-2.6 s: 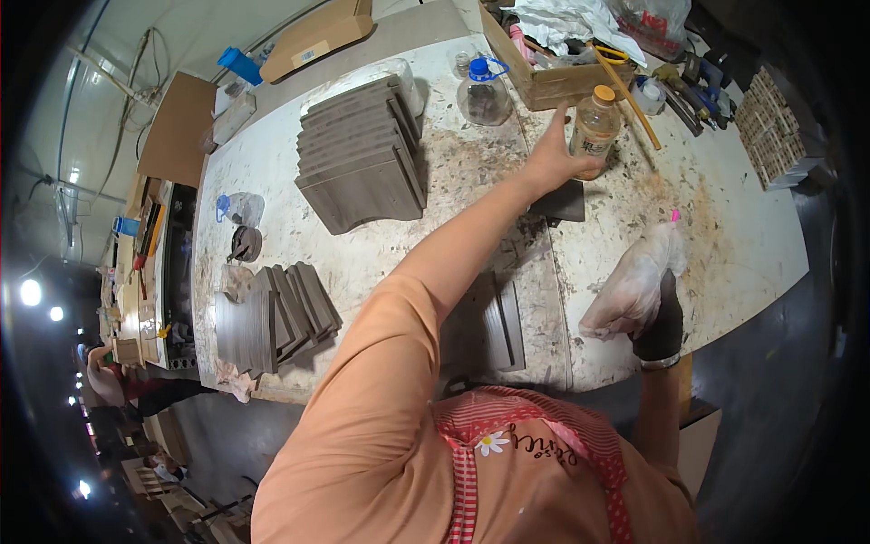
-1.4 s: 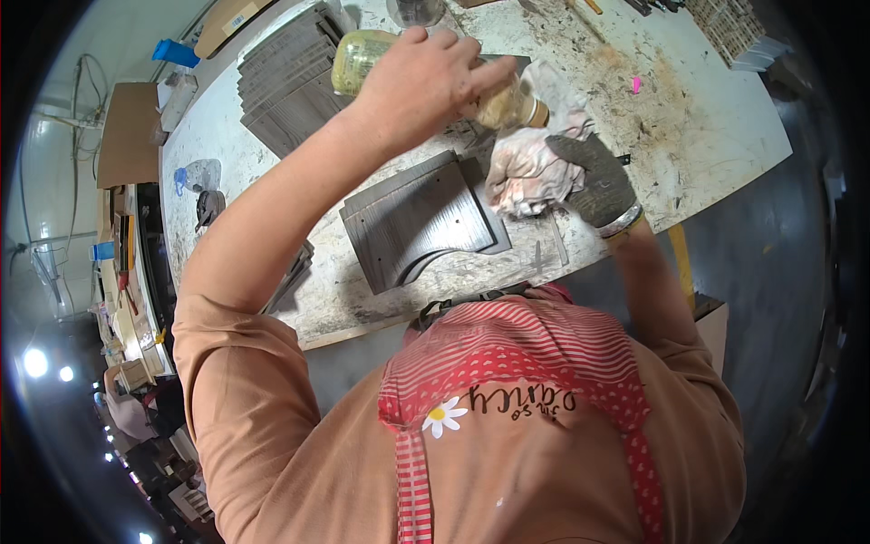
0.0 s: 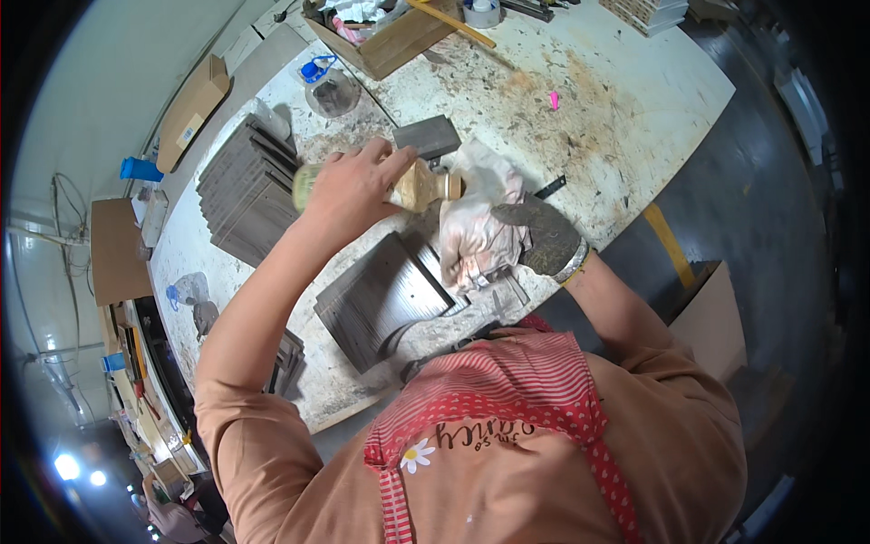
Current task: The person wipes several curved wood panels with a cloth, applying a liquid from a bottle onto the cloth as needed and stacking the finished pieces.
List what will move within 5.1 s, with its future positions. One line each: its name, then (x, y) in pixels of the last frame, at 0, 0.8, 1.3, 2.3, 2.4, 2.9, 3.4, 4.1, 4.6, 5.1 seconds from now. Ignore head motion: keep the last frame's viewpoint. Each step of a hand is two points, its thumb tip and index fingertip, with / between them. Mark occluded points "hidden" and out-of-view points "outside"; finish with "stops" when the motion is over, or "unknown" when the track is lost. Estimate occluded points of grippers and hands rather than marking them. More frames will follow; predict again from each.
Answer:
plastic bottle with orange cap: (381, 188) (413, 70) stops
stained white cloth: (481, 218) (520, 199) (400, 205) (336, 273) (373, 237) (418, 211) (437, 222) (401, 219) (350, 194) (328, 314)
curved gray wood panel: (378, 299) (378, 299) (383, 301) (380, 310) (381, 301) (384, 298) (385, 296) (315, 257) (278, 229) (271, 236)
curved gray wood panel: hidden hidden hidden hidden hidden hidden hidden (377, 303) (377, 303) (364, 273)
left hand: (397, 198)/(410, 146) (384, 82)/(336, 56) (364, 310)/(323, 299) (366, 305)/(327, 288) (366, 306)/(326, 288) (369, 306)/(327, 288) (368, 311)/(326, 297) (295, 272)/(276, 252) (259, 234)/(233, 243) (373, 325)/(331, 305)
right hand: (503, 205)/(473, 175) (530, 202)/(527, 174) (397, 202)/(410, 196) (348, 273)/(346, 263) (378, 247)/(384, 237) (413, 223)/(427, 212) (436, 231)/(453, 221) (385, 214)/(390, 189) (325, 189)/(337, 167) (351, 309)/(346, 301)

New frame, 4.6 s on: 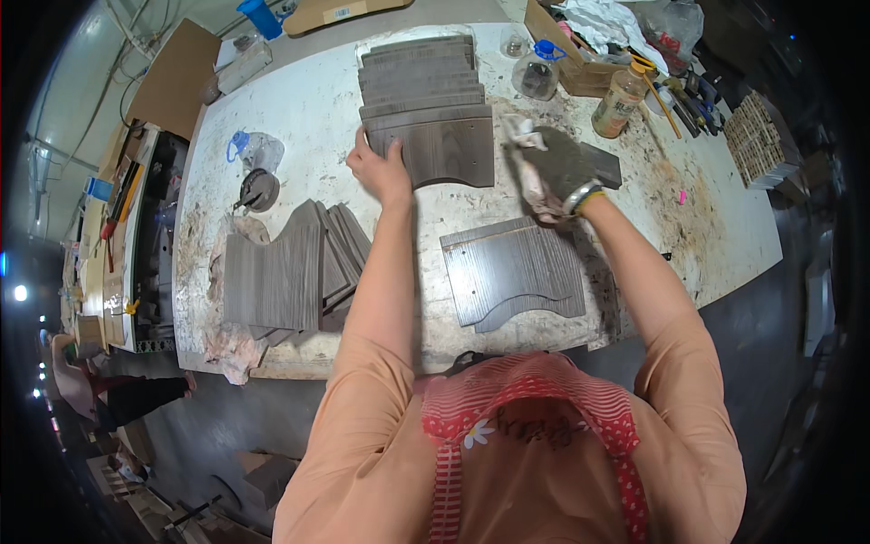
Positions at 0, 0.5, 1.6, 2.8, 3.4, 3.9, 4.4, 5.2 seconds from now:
stained white cloth: (533, 163) (450, 256) (458, 309) (525, 244) (580, 285) (572, 266) (534, 252) (606, 280)
curved gray wood panel: (506, 267) (510, 237) (515, 257) (496, 268) (516, 260) (517, 258) (501, 268) (515, 259)
left hand: (398, 139)/(358, 130) (472, 291)/(438, 250) (498, 227)/(498, 212) (525, 218)/(506, 211) stops
right hand: (521, 143)/(531, 134) (482, 264)/(477, 253) (473, 329)/(463, 315) (542, 268)/(542, 257) (595, 307)/(583, 296) (578, 293)/(576, 268) (551, 274)/(549, 256) (619, 285)/(614, 277)

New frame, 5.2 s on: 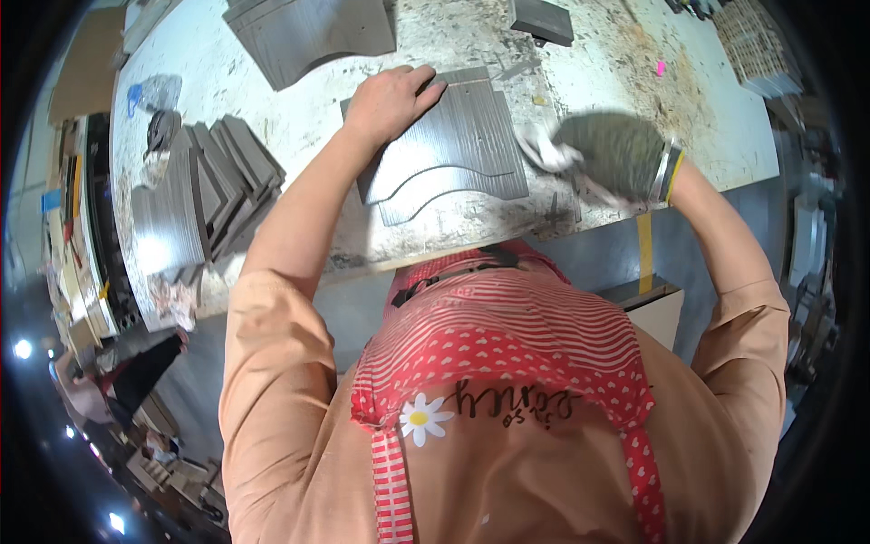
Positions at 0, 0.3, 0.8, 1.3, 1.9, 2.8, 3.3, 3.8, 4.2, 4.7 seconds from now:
stained white cloth: (555, 155) (480, 159) (621, 119) (499, 87) (398, 85) (586, 150) (557, 111) (534, 129) (549, 133) (515, 131)
curved gray wood panel: (432, 136) (426, 136) (453, 164) (456, 172) (457, 172) (451, 154) (430, 150) (443, 136) (459, 138) (430, 143)
small gray sanding sponge: hidden hidden hidden hidden hidden hidden hidden hidden (155, 187) (82, 282)
left hand: (439, 83)/(423, 79) (432, 82)/(413, 78) (447, 214)/(463, 200) (451, 230)/(467, 207) (458, 228)/(474, 208) (464, 101)/(464, 88) (104, 216)/(104, 194) (128, 271)/(127, 266) (159, 199)/(154, 198) (85, 289)/(80, 283)
right hand: (573, 163)/(567, 152) (501, 164)/(500, 160) (608, 97)/(606, 81) (509, 100)/(501, 81) (418, 78)/(411, 70) (561, 118)/(556, 86) (553, 115)/(560, 70) (520, 155)/(528, 89) (535, 157)/(541, 93) (503, 157)/(524, 106)

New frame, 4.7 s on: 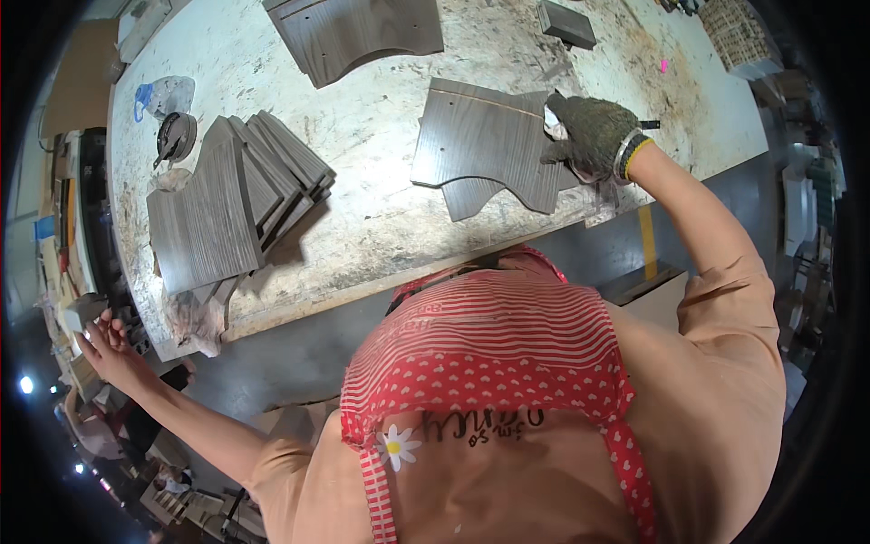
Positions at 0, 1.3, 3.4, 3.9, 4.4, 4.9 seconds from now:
stained white cloth: (557, 129) (541, 134) (583, 152) (581, 151) (571, 150) (589, 151)
small gray sanding sponge: (86, 313) (491, 201) (501, 195) (553, 244) (525, 250) (146, 292)
left hand: (90, 321)/(82, 314) (492, 228)/(480, 185) (509, 223)/(503, 189) (540, 257)/(545, 224) (515, 274)/(518, 243) (154, 295)/(140, 301)
right hand: (551, 153)/(562, 106) (538, 154)/(541, 108) (543, 148)/(547, 96) (543, 148)/(547, 96) (535, 147)/(543, 91) (553, 141)/(561, 95)

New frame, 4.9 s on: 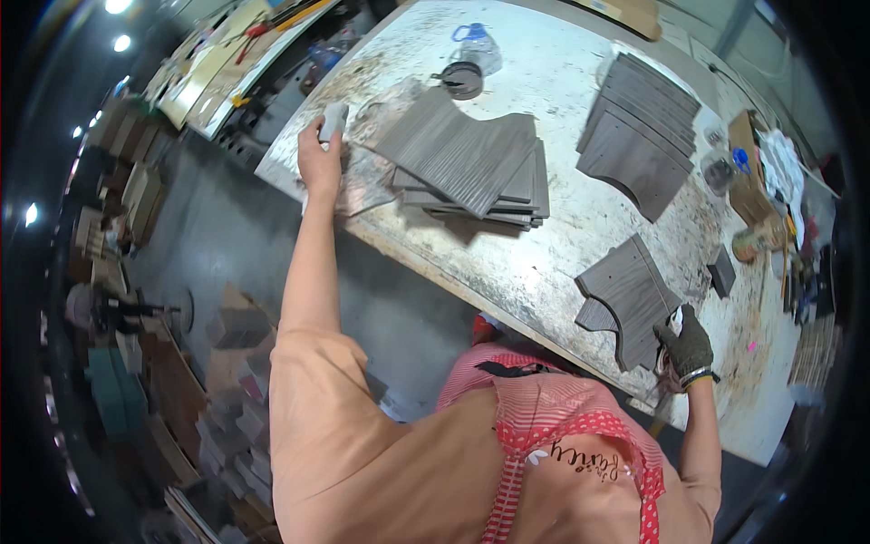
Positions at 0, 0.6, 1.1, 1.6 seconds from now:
stained white cloth: (670, 351) (671, 301) (682, 376) (675, 372)
curved gray wood panel: (631, 292) (634, 285) (650, 265) (636, 154)
left hand: (337, 132)/(319, 120) (617, 226)/(628, 186) (638, 204)/(639, 188) (596, 106)/(582, 91)
right hand: (657, 326)/(683, 303) (665, 308)/(682, 285) (692, 350)/(704, 335) (686, 346)/(697, 333)

